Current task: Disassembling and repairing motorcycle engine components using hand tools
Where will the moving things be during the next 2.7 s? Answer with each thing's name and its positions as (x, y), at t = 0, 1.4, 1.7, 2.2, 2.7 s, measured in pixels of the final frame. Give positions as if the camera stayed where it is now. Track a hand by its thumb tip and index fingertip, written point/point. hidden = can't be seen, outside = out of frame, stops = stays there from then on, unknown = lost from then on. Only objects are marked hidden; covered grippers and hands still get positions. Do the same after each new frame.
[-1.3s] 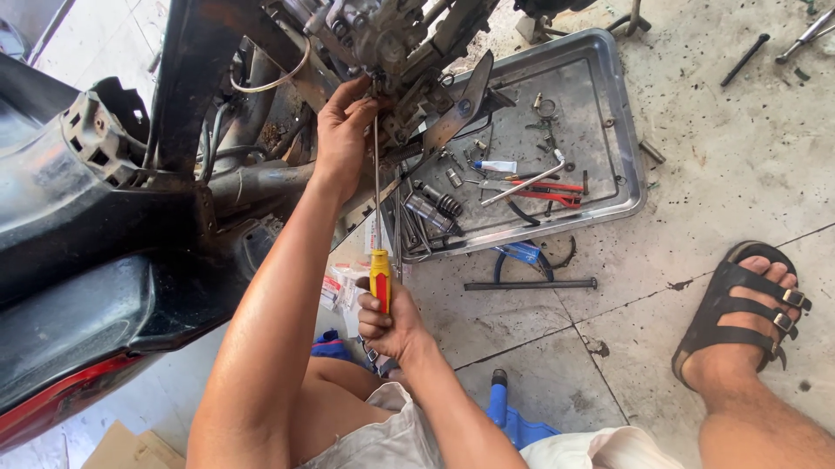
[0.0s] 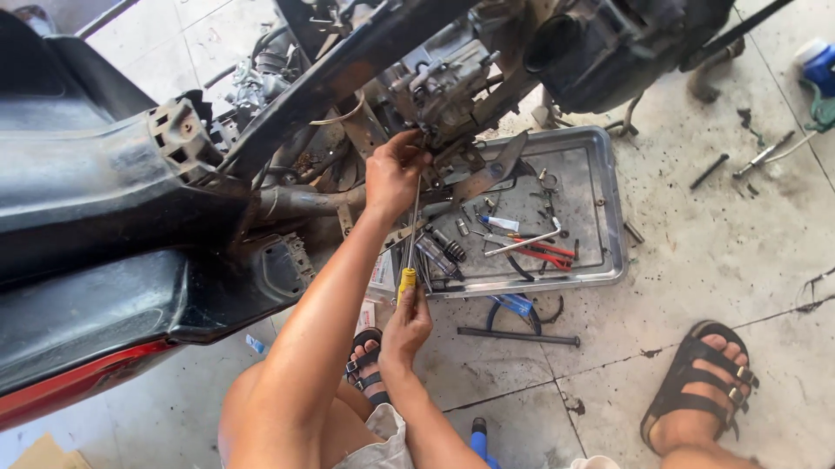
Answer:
yellow and red screwdriver: (410, 258) (401, 263) (400, 264) (389, 270) (397, 272)
right hand: (408, 287)/(411, 282) (410, 279)/(383, 296) (393, 287)/(387, 281) (396, 285)/(361, 285) (388, 289)/(393, 275)

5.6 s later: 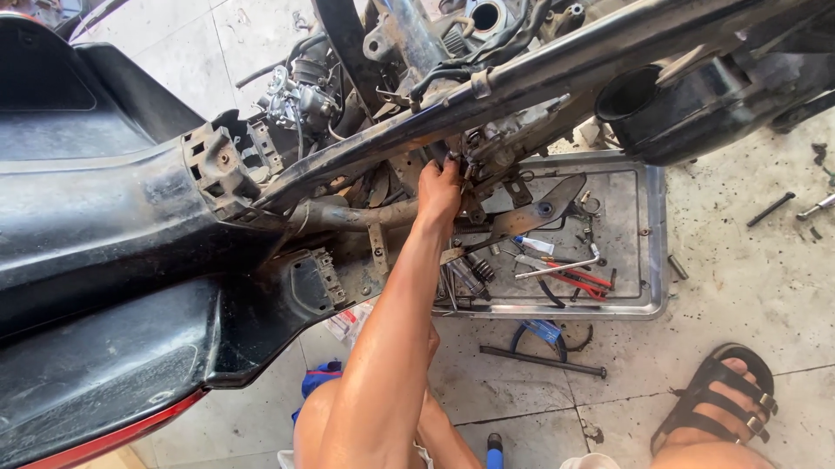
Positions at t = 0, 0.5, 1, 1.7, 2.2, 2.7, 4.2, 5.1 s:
yellow and red screwdriver: hidden hidden hidden (501, 366) (531, 383) (552, 403) stops
curved dirty rubber hose: (833, 123) (833, 123) (833, 123) (833, 123) (833, 123) (833, 123) (833, 123) (801, 197)
left hand: (445, 158)/(456, 169) (447, 154)/(457, 166) (461, 167)/(446, 163) (505, 366)/(484, 323) outside/(519, 442) (631, 448)/(620, 390) (566, 306)/(550, 275) (582, 301)/(571, 269)

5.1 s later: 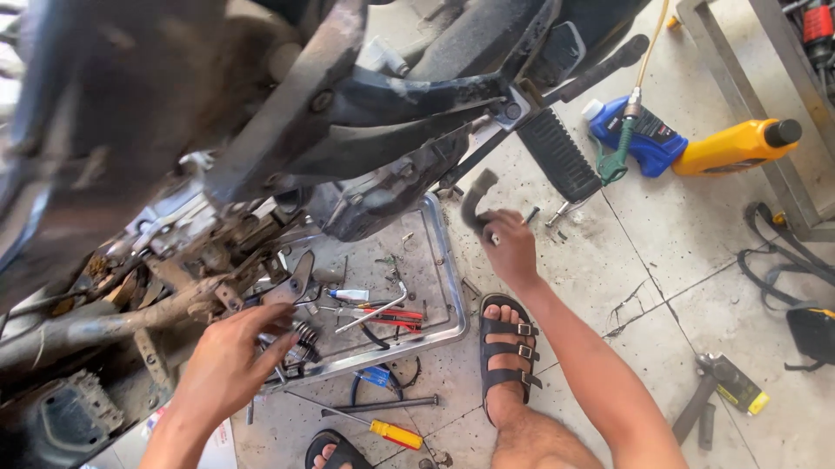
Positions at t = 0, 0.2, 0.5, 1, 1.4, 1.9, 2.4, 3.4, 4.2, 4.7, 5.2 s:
curved dirty rubber hose: (472, 208) (420, 276) (322, 416) (214, 436) (142, 433) (166, 466) outside outside outside outside outside
left hand: (294, 341)/(291, 311) (340, 340)/(330, 292) (369, 394)/(357, 317) (271, 386)/(261, 332) (194, 364)/(199, 327) (212, 389)/(205, 351) outside outside outside outside outside
right hand: (481, 232)/(482, 235) (447, 279)/(454, 286) (393, 371)/(404, 374) (302, 424)/(271, 371) (210, 450)/(195, 403) (245, 456)/(239, 417) (293, 419)/(306, 378) (276, 434)/(287, 422) (275, 434)/(295, 414) (272, 448)/(258, 420) (279, 427)/(274, 407)

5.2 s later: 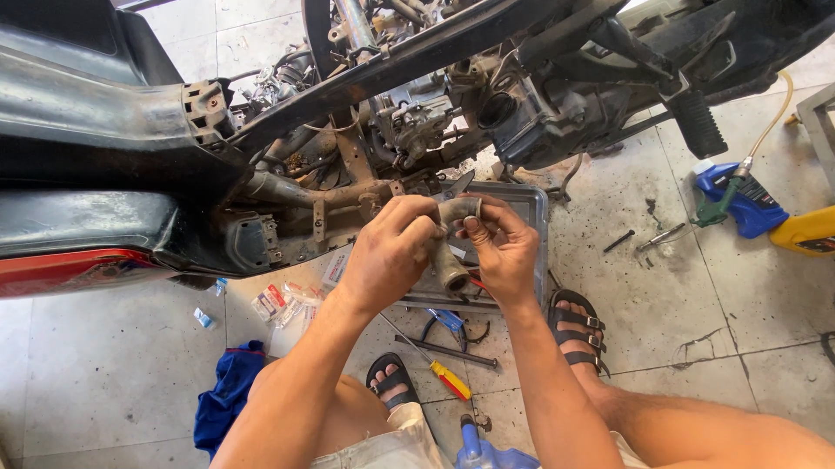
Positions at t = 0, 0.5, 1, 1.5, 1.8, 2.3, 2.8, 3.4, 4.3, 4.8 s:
curved dirty rubber hose: (445, 237) (431, 222) (413, 204) (412, 215) (408, 214) (409, 213) (412, 217) (422, 239) (434, 235) (423, 224)
left hand: (431, 224)/(430, 235) (432, 232)/(422, 213) (415, 214)/(411, 194) (403, 213)/(404, 186) (395, 214)/(399, 186) (398, 212)/(405, 186) (411, 216)/(411, 190) (428, 238)/(437, 231) (432, 238)/(434, 231) (414, 214)/(410, 194)
right hand: (468, 216)/(463, 210) (459, 219)/(467, 215) (448, 222)/(466, 197) (421, 250)/(434, 219) (410, 257)/(423, 227) (412, 257)/(426, 228) (408, 259)/(421, 231) (432, 238)/(426, 226) (434, 235)/(439, 215) (436, 244)/(450, 228)

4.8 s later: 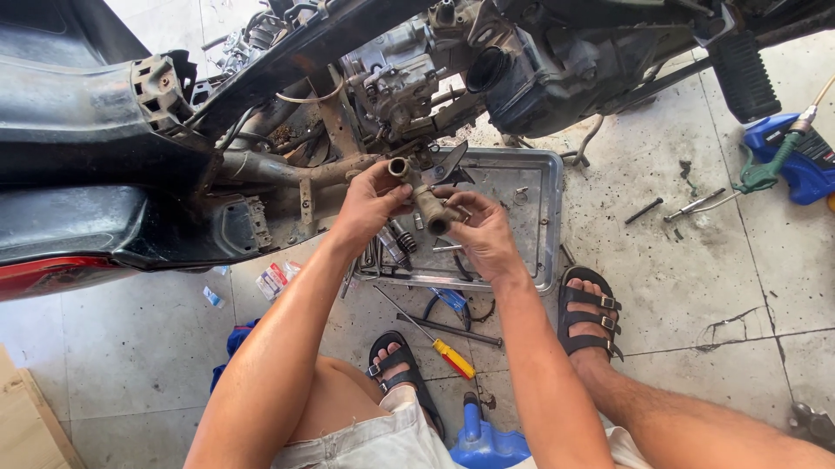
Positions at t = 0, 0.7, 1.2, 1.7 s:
curved dirty rubber hose: (423, 198) (433, 206) (439, 200) (439, 210)
left hand: (413, 187)/(408, 164) (431, 193)/(433, 167) (441, 198)/(438, 170) (443, 204)/(443, 170)

